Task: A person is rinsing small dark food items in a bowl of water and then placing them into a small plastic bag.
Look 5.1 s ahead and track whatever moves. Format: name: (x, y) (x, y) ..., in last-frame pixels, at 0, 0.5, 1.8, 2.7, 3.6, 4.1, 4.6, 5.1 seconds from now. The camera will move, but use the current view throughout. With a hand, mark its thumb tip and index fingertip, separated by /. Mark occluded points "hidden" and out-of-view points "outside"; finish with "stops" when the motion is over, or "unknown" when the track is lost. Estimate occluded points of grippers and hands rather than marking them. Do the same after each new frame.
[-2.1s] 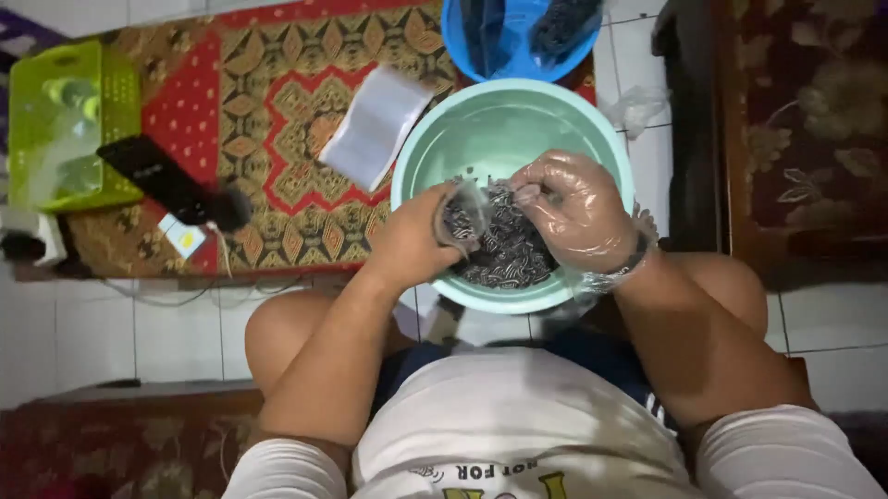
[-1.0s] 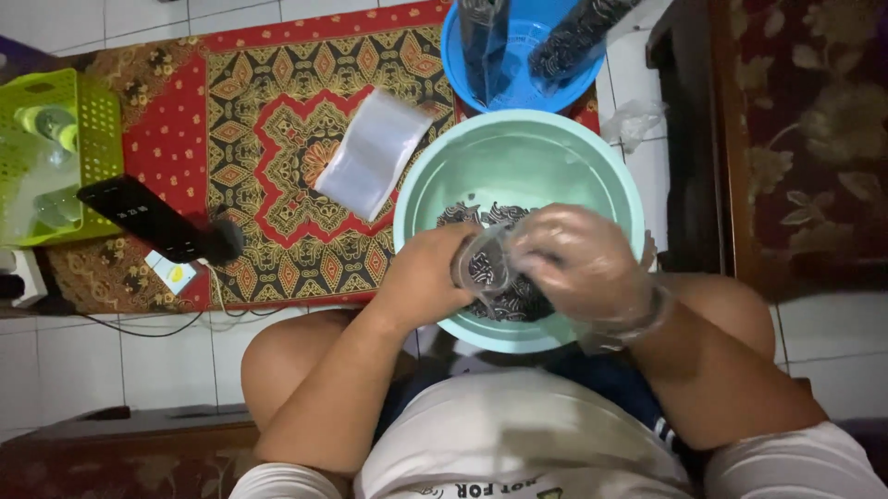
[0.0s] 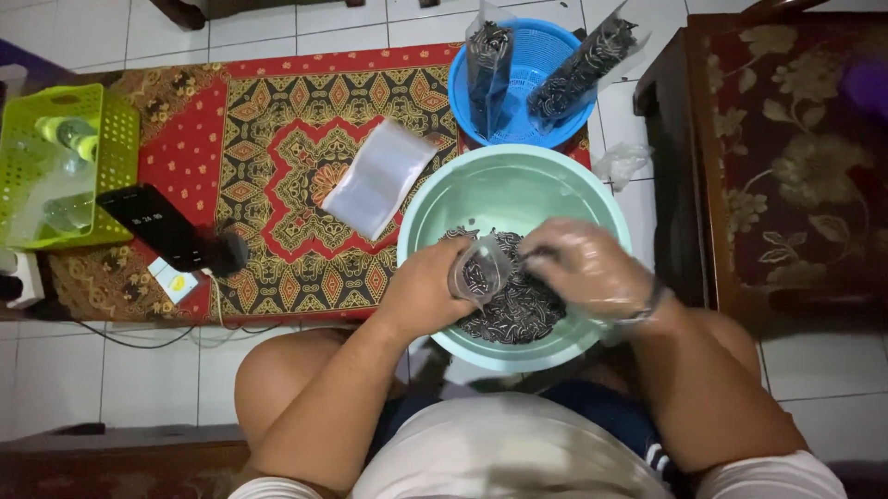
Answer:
right hand: (532, 260)/(524, 255) (543, 241)/(544, 247) (532, 281)/(529, 279) (515, 311)/(526, 317) (520, 317)/(529, 316) (532, 274)/(517, 269) (536, 270)/(525, 268) (498, 346)/(505, 353)

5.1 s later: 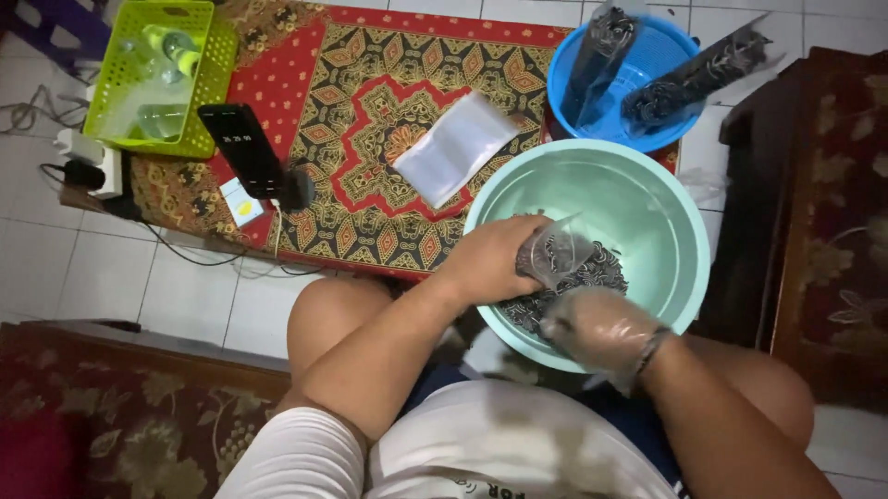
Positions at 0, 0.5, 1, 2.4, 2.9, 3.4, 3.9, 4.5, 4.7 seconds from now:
right hand: (547, 334)/(550, 344) (548, 320)/(563, 311) (554, 326)/(567, 315) (555, 323)/(565, 318) (566, 285)/(572, 286) (570, 276)/(569, 276) (571, 295)/(582, 285) (569, 287)/(576, 282) (577, 274)/(575, 262)

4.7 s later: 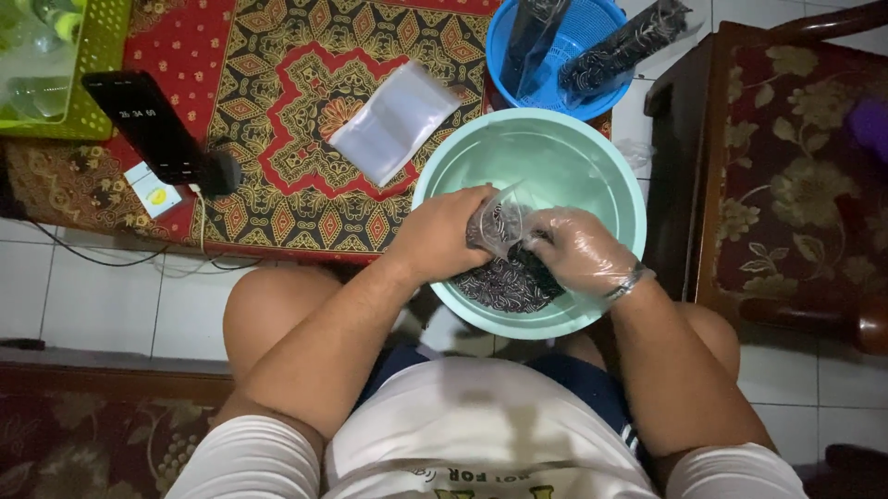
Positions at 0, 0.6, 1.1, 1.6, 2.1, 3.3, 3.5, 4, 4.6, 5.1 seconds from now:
clear plastic bag partly filled with dark striped snacks: (495, 225) (499, 229) (498, 222) (500, 222) (496, 228) (491, 246) (489, 244) (501, 261) (469, 244) (493, 233)
left hand: (494, 255)/(496, 190) (501, 257)/(507, 197) (496, 253)/(499, 189) (497, 254)/(500, 190) (498, 260)/(499, 193) (495, 274)/(487, 217) (487, 275)/(486, 217) (492, 289)/(497, 225) (492, 278)/(476, 223) (501, 268)/(504, 215)
right hand: (525, 243)/(523, 232) (542, 232)/(530, 238) (520, 275)/(522, 279) (535, 255)/(538, 240) (550, 232)/(544, 224) (520, 282)/(526, 277) (530, 263)/(530, 256) (528, 248)/(527, 243) (517, 283)/(520, 283) (559, 243)/(541, 240)

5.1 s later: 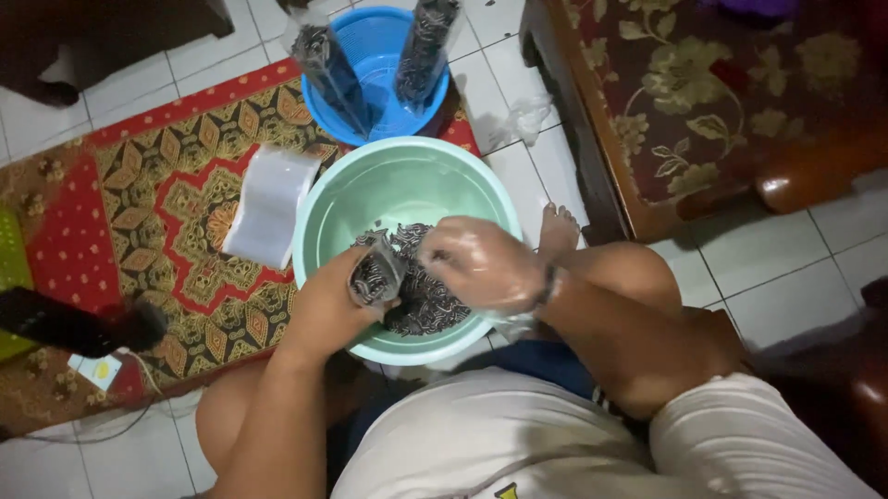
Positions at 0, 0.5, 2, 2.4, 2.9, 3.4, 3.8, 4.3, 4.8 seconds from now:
clear plastic bag partly filled with dark striped snacks: (375, 274) (395, 291) (393, 277) (385, 278) (382, 281) (383, 280) (379, 276) stops
left hand: (395, 303)/(382, 251) (391, 313)/(390, 256) (392, 301)/(376, 249) (385, 308)/(362, 253) (388, 307)/(361, 255) (386, 306)/(363, 254) (383, 306)/(357, 250) stops
right hand: (429, 258)/(418, 260) (430, 243)/(416, 239) (426, 266)/(428, 258) (450, 299)/(466, 295) (426, 285)/(439, 275) (420, 294)/(436, 287) (427, 307)/(439, 299) (434, 320)/(439, 312) (431, 306)/(441, 300)

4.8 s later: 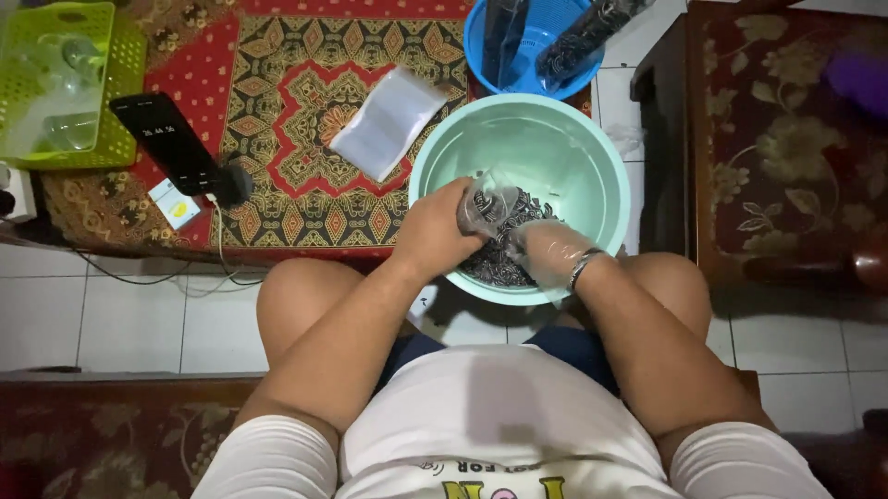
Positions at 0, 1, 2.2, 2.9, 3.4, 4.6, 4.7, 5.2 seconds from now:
right hand: (514, 258)/(520, 259) (514, 259)/(523, 260) (532, 213)/(532, 214) (526, 220)/(525, 218) (512, 244)/(517, 236) (517, 223)/(510, 221) (522, 219)/(513, 221) (533, 199)/(533, 192)

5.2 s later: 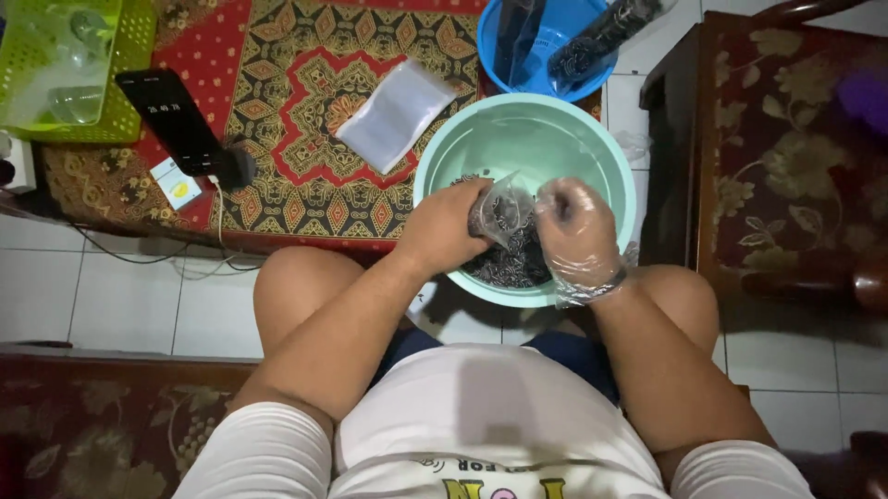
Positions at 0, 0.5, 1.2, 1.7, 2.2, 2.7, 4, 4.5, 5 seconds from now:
right hand: (541, 197)/(541, 191) (515, 273)/(522, 269) (560, 198)/(577, 186) (519, 218)/(526, 208) (529, 210)/(526, 210) (544, 201)/(547, 211) (520, 245)/(524, 237) (540, 210)/(535, 201) (529, 213)/(515, 212)

